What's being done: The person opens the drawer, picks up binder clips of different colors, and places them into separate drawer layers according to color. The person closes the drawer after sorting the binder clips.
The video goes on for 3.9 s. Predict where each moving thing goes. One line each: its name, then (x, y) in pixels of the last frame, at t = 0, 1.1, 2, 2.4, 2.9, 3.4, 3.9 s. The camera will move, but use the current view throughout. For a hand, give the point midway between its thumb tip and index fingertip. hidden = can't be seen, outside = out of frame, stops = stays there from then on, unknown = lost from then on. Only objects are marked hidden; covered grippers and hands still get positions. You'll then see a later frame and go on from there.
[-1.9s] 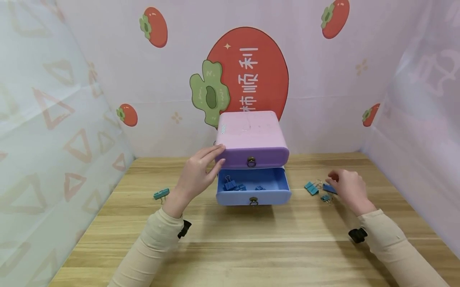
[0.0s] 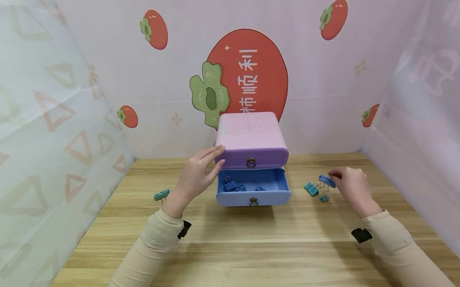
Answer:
large blue binder clip: (327, 181) (307, 176) (288, 176) (280, 175) (273, 176) (269, 179) (268, 182)
right hand: (328, 176) (309, 173) (290, 172) (282, 171) (274, 172) (269, 173) (267, 174)

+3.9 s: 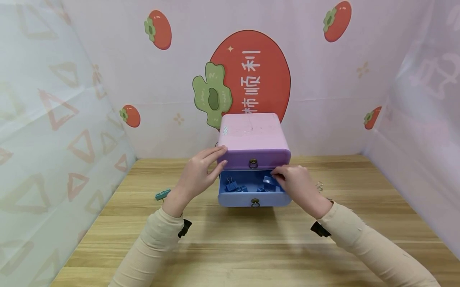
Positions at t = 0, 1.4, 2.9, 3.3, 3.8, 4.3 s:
right hand: (269, 175) (270, 177) (256, 213) (260, 211) (256, 208) (256, 203)

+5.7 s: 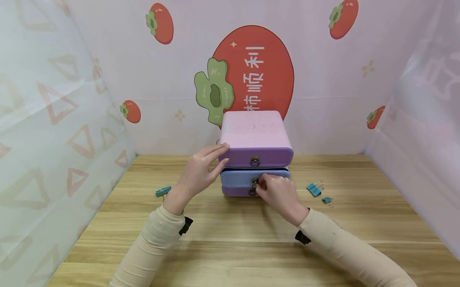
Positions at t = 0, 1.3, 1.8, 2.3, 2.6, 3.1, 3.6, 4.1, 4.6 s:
right hand: (257, 186) (256, 182) (257, 184) (257, 194) (256, 197) (253, 197) (252, 196) (253, 198) (255, 198)

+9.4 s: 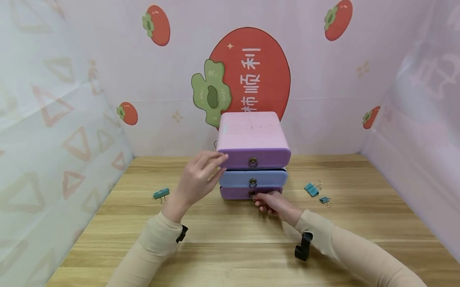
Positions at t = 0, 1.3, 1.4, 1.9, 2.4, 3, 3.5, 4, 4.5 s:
purple drawer: (251, 194) (252, 199) (252, 200) (253, 203) stops
left hand: (224, 164) (226, 181) (226, 181) (226, 181) (226, 181) (226, 181) (226, 174) (222, 162) (221, 159)
right hand: (251, 200) (253, 213) (253, 214) (254, 220) (255, 227) (254, 230) (257, 230) (269, 233) (287, 225)

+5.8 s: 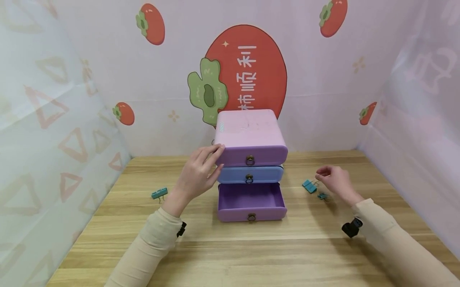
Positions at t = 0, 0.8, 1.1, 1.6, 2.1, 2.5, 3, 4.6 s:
large teal binder clip: (309, 187) (309, 187) (309, 186) (310, 184) (310, 181) (306, 182) (292, 183) (257, 200)
right hand: (314, 175) (310, 180) (310, 180) (310, 179) (312, 179) (309, 180) (296, 182) (259, 196)

